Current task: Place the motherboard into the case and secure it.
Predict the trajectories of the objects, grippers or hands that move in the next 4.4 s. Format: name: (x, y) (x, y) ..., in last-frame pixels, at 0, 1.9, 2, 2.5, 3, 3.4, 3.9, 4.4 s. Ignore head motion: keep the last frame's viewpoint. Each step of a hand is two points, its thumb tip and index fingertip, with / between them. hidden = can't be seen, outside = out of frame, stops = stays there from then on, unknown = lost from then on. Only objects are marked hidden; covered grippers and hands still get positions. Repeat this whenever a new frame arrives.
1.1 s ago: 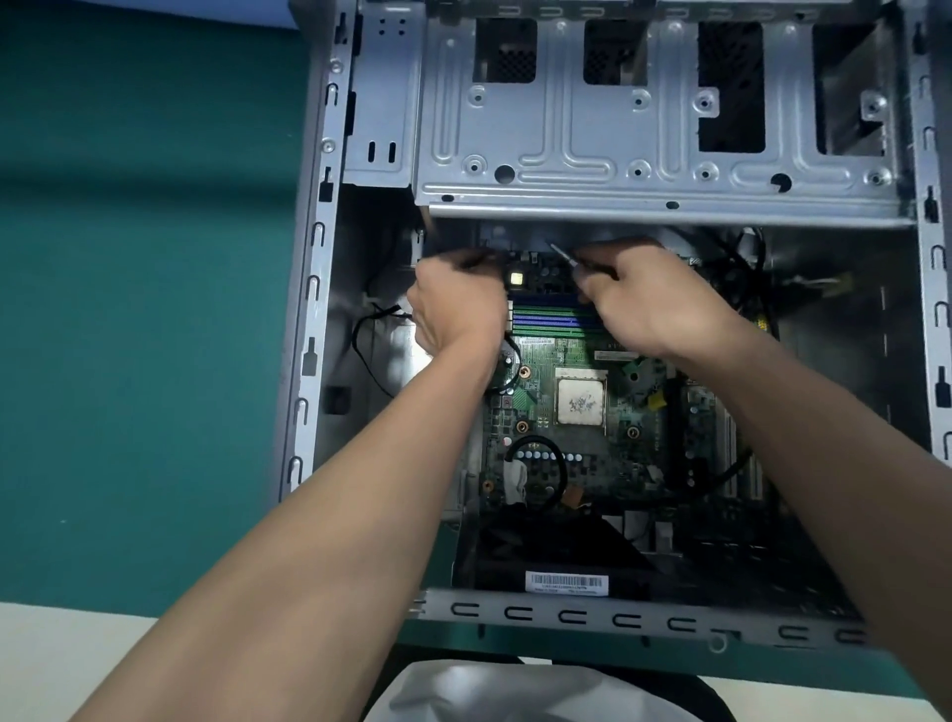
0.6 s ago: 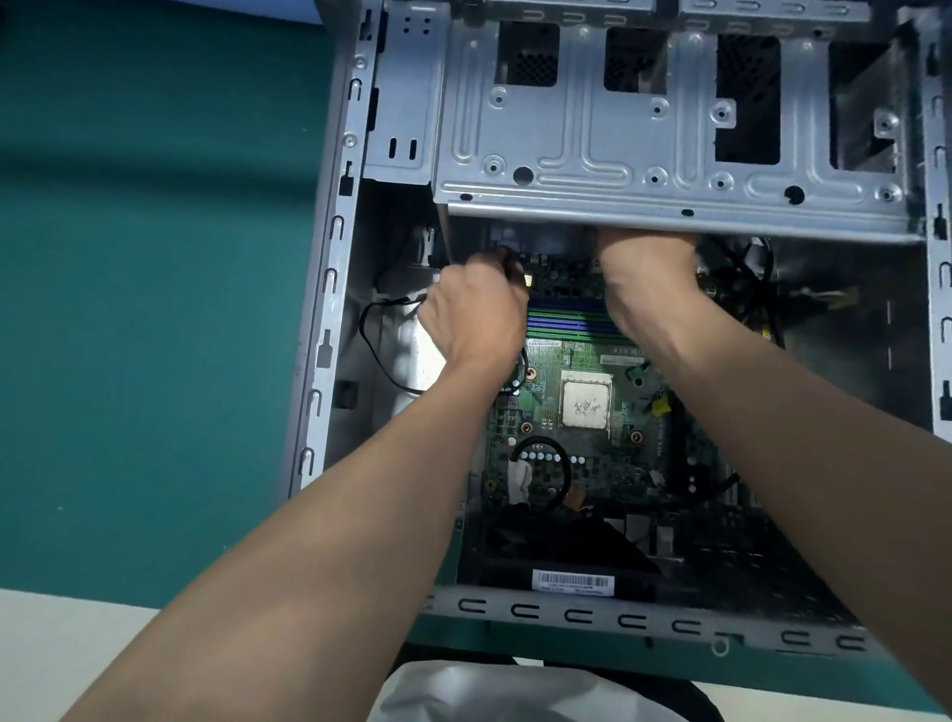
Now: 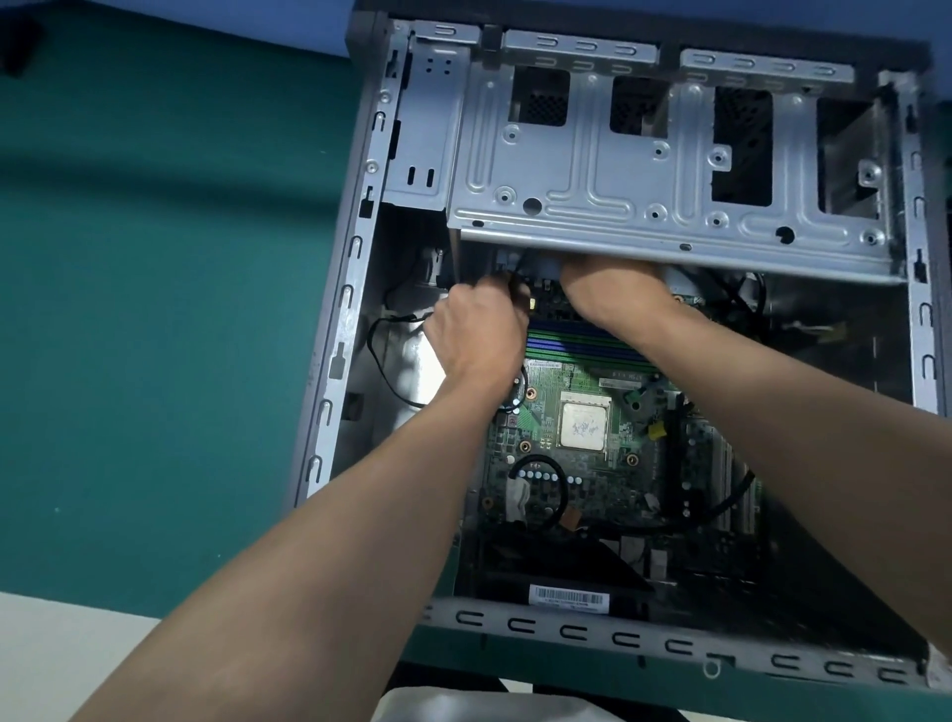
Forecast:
left hand: (510, 295)/(488, 300) (494, 297)/(491, 295) (492, 298)/(489, 295) (489, 299)/(486, 294) (551, 325)/(524, 327) (583, 412)/(559, 347) (583, 419)/(561, 349) (582, 422)/(560, 348)
right hand: (580, 262)/(589, 253) (555, 226)/(546, 241) unknown

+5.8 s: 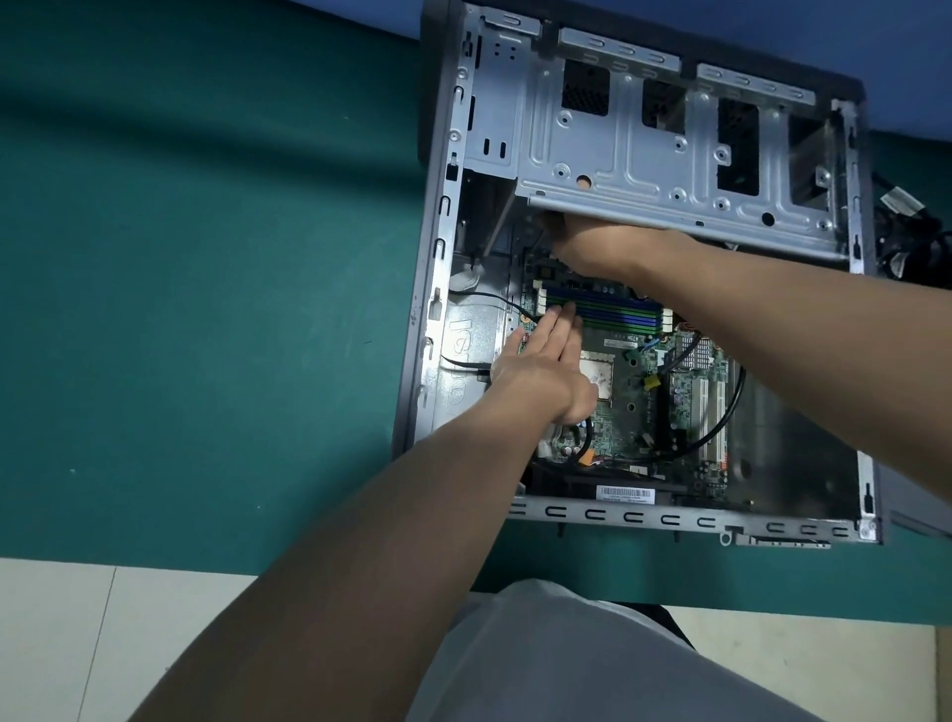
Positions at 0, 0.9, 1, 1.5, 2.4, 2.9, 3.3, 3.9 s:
small silver screwdriver: hidden (598, 287) (632, 298) outside (782, 382) (768, 376) outside (936, 346)
tiny silver screw: hidden hidden hidden hidden hidden hidden outside (921, 302)
left hand: (580, 376)/(570, 318) (575, 372)/(577, 312) (582, 369)/(575, 305) (864, 338)/(822, 255) (915, 385)/(927, 297) (912, 383)/(907, 294) outside (916, 316)/(929, 297)
right hand: (541, 213)/(550, 223) (593, 305)/(614, 309) (624, 324)/(648, 322) (923, 393)/outside (791, 396)/(777, 394) (772, 387)/(766, 387) (941, 344)/(946, 344) (897, 309)/(906, 319)

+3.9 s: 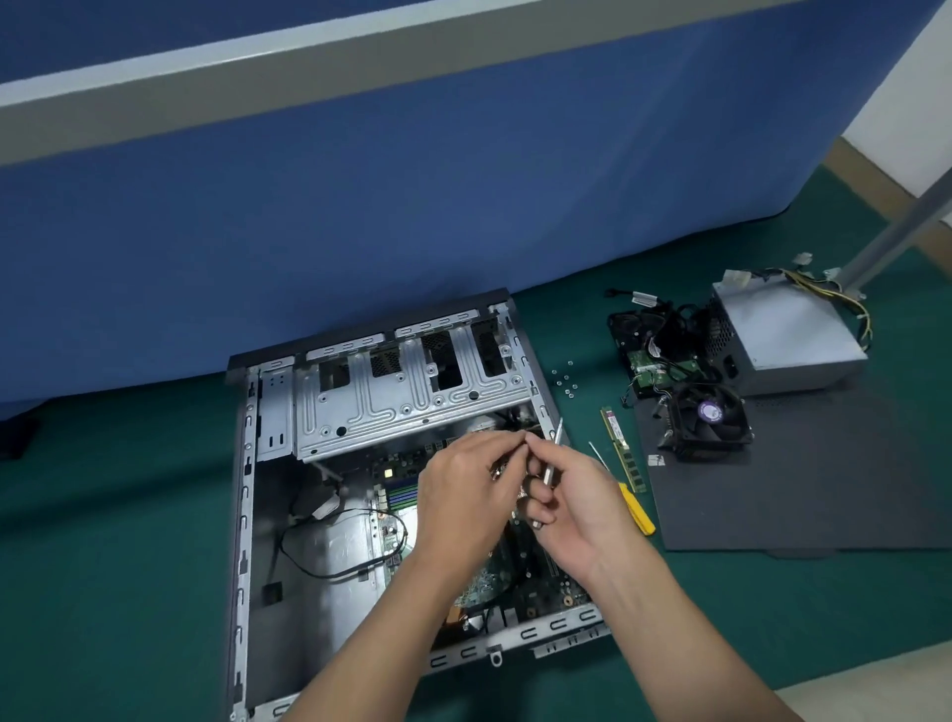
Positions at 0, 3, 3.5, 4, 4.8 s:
right hand: (520, 442)/(520, 449) (490, 436)/(494, 434) unknown

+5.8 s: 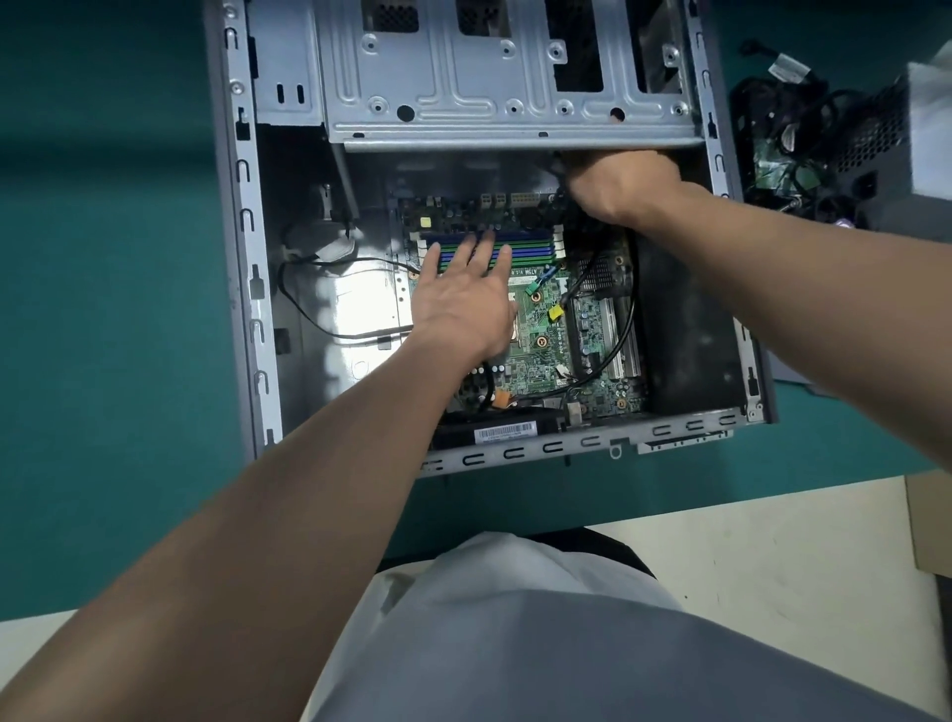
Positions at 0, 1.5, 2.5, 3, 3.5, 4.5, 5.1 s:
left hand: (517, 295)/(505, 233) (518, 288)/(506, 233) (520, 286)/(506, 231) (522, 285)/(505, 231) (523, 286)/(506, 232) (516, 285)/(504, 233) (446, 290)/(413, 238)
right hand: (554, 149)/(572, 140) (565, 147)/(573, 146) (560, 151)/(571, 151) (582, 171)/(582, 170) (571, 171)/(576, 168) (561, 175)/(550, 151) (585, 194)/(588, 219)

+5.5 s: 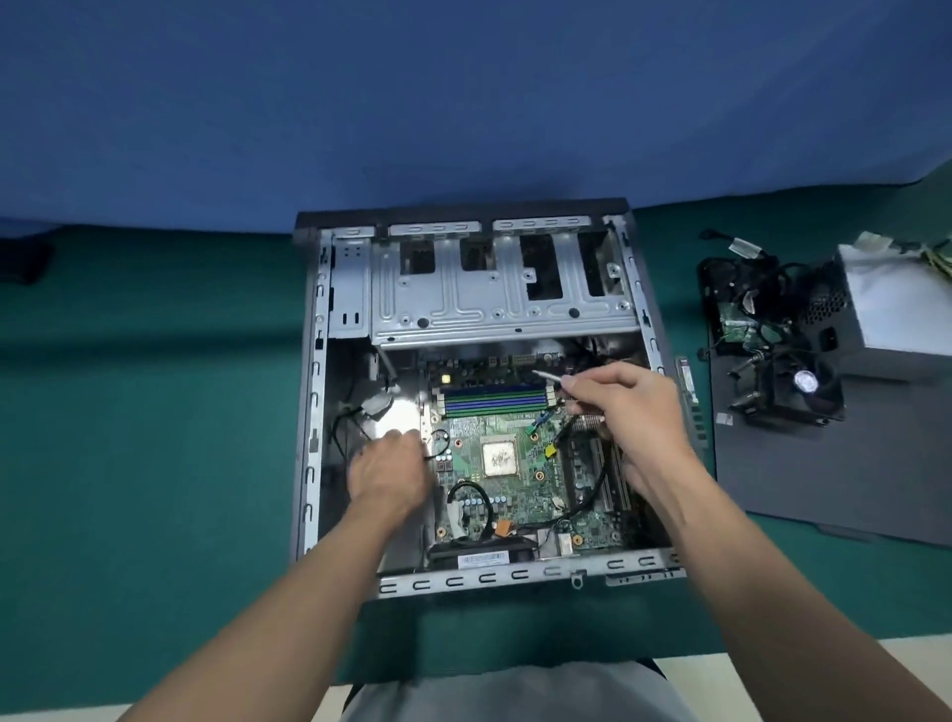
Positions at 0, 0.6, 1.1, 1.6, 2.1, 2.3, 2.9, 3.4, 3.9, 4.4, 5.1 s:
small silver screwdriver: (553, 378) (761, 414) (680, 440) (665, 444) (769, 377) (768, 349) (543, 357) (502, 383) (504, 395) (495, 390) (467, 385)
thin black looped cable: (339, 444) (343, 464) stops
tiny silver screw: hidden hidden hidden hidden (724, 371) (709, 346) (501, 360) (430, 409) (435, 415) (437, 418) hidden
left hand: (417, 462)/(414, 452) (485, 456)/(491, 439) (721, 451)/(711, 375) (721, 450)/(710, 374) (721, 372)/(707, 357) (704, 345)/(721, 348) (500, 360)/(511, 364) (424, 409)/(425, 402) (437, 412)/(436, 405) (435, 415)/(438, 411) (432, 414)/(432, 417)
right hand: (562, 380)/(570, 378) (756, 406)/(741, 405) (680, 455)/(673, 451) (678, 457)/(671, 455) (720, 369)/(727, 371) (705, 344)/(719, 337) (500, 367)/(496, 356) (483, 391)/(471, 392) (485, 407)/(478, 413) (489, 404)/(480, 415) (468, 384)/(457, 369)

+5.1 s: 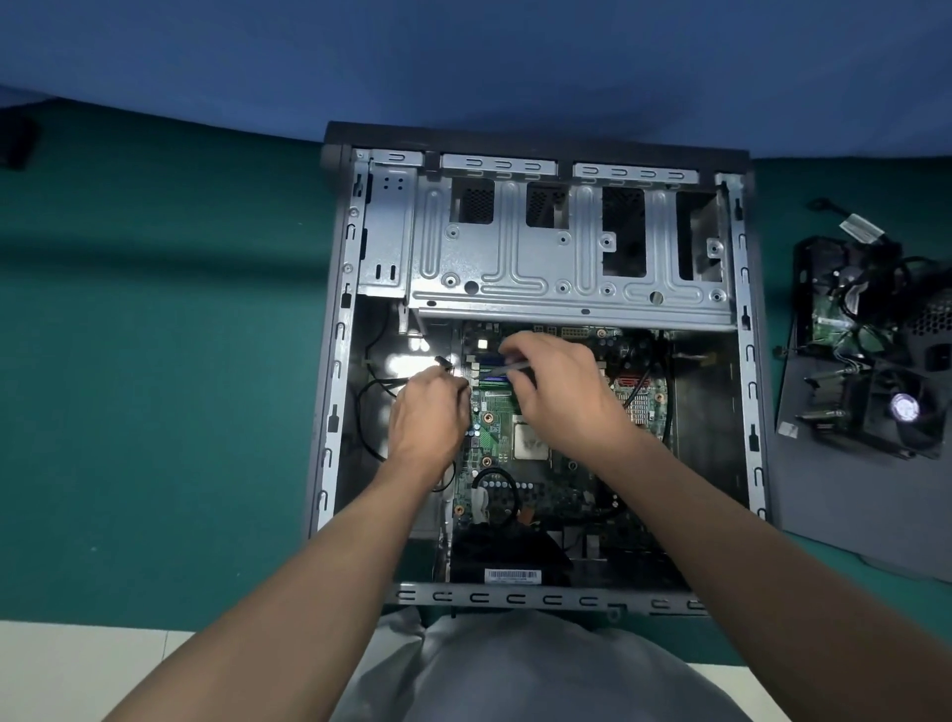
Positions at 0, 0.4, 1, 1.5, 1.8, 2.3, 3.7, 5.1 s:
left hand: (463, 385)/(461, 387) (461, 386)/(459, 382) (448, 387)/(449, 400) (441, 394)/(450, 409) (431, 396)/(450, 409) (441, 391)/(461, 400) (448, 474)/(475, 414) (456, 474)/(475, 413)
right hand: (513, 366)/(501, 345) (503, 372)/(471, 342) (486, 376)/(455, 354) (480, 365)/(465, 354) (452, 376)/(450, 358) (457, 375)/(461, 344) (468, 359)/(466, 357) (468, 357)/(471, 369)

